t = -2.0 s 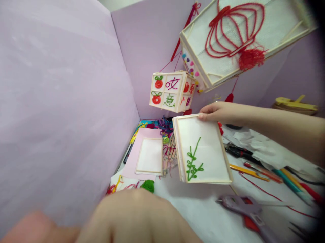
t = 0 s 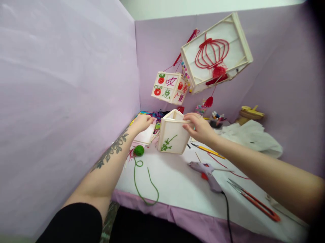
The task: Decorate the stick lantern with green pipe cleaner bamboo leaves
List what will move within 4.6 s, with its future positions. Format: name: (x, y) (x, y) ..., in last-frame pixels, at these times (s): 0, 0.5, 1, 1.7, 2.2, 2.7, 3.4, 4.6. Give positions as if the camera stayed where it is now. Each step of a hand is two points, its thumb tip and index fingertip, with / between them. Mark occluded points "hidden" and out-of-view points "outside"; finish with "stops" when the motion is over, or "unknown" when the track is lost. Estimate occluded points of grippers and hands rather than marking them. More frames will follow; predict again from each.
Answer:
red-handled thread snips: (254, 200) (254, 200) (254, 200) (254, 200) (254, 200) (242, 190) (183, 195) (183, 200)
green yarn strand: (154, 188) (154, 188) (154, 188) (139, 168) (183, 193) (179, 184) (170, 181) (173, 187)
left hand: (152, 119)/(153, 123) (133, 178)/(132, 183) (158, 181)/(158, 182) (156, 172)/(154, 171) (179, 190)/(181, 196) (174, 183)/(176, 187) (165, 180)/(165, 182) (172, 185)/(171, 188)
right hand: (185, 123)/(184, 120) (220, 236)/outside outside (234, 235)/outside (245, 221)/(247, 225) (249, 198)/(248, 194) (188, 199)/(177, 198) (183, 198)/(179, 201)

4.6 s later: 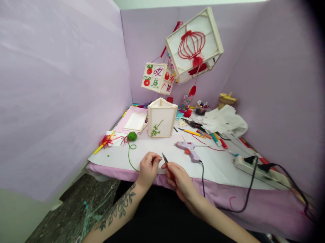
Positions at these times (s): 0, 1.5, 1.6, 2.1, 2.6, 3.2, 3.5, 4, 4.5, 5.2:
red-handled thread snips: (168, 167) (168, 167) (167, 166) (171, 155) (177, 160) (166, 169) (167, 167) (168, 167) (172, 158) (176, 177)
left hand: (159, 157)/(159, 160) (159, 156)/(159, 159) (160, 156)/(160, 160) (162, 159)/(163, 161) (158, 154)/(159, 156) (157, 156)/(156, 154) (159, 159)/(158, 155) (159, 159)/(157, 154) (159, 160)/(157, 155) (157, 156)/(158, 159)
right hand: (167, 164)/(164, 168) (165, 163)/(162, 169) (164, 163)/(164, 170) (164, 157)/(167, 162) (180, 154)/(173, 162) (165, 166)/(162, 174) (165, 165)/(165, 173) (166, 163)/(165, 170) (164, 159)/(165, 161) (174, 167)/(169, 173)

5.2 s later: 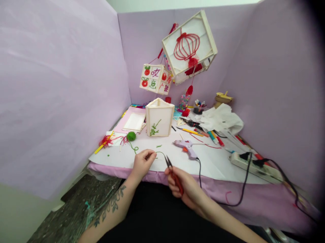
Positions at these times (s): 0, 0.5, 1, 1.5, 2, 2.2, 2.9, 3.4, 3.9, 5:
red-handled thread snips: (173, 173) (167, 169) (172, 156) (177, 152) (167, 170) (169, 168) (173, 155) (176, 147) (173, 176) (171, 156)
green yarn strand: (157, 153) (158, 154) (159, 156) (159, 156) (159, 156) (159, 156) (160, 157) (161, 155) (159, 155) (162, 160)
left hand: (155, 154)/(156, 157) (155, 155)/(156, 158) (156, 156)/(157, 159) (157, 157)/(158, 159) (157, 158)/(158, 159) (157, 158)/(158, 159) (158, 158)/(159, 160) (158, 158)/(159, 159) (157, 156)/(158, 159) (160, 161)/(160, 163)
right hand: (171, 164)/(167, 170) (163, 163)/(161, 168) (165, 157)/(164, 159) (175, 149)/(171, 154) (164, 164)/(162, 171) (165, 162)/(164, 168) unknown

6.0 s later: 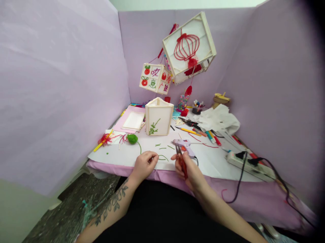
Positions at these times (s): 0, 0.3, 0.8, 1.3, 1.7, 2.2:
red-handled thread snips: (181, 160) (170, 173) (170, 165) (178, 145) (168, 173) (166, 165)
right hand: (180, 151)/(172, 159) (167, 164)/(164, 175) (167, 154)/(165, 163) (167, 146)/(173, 150) (165, 164)/(163, 173) (163, 159)/(163, 166)

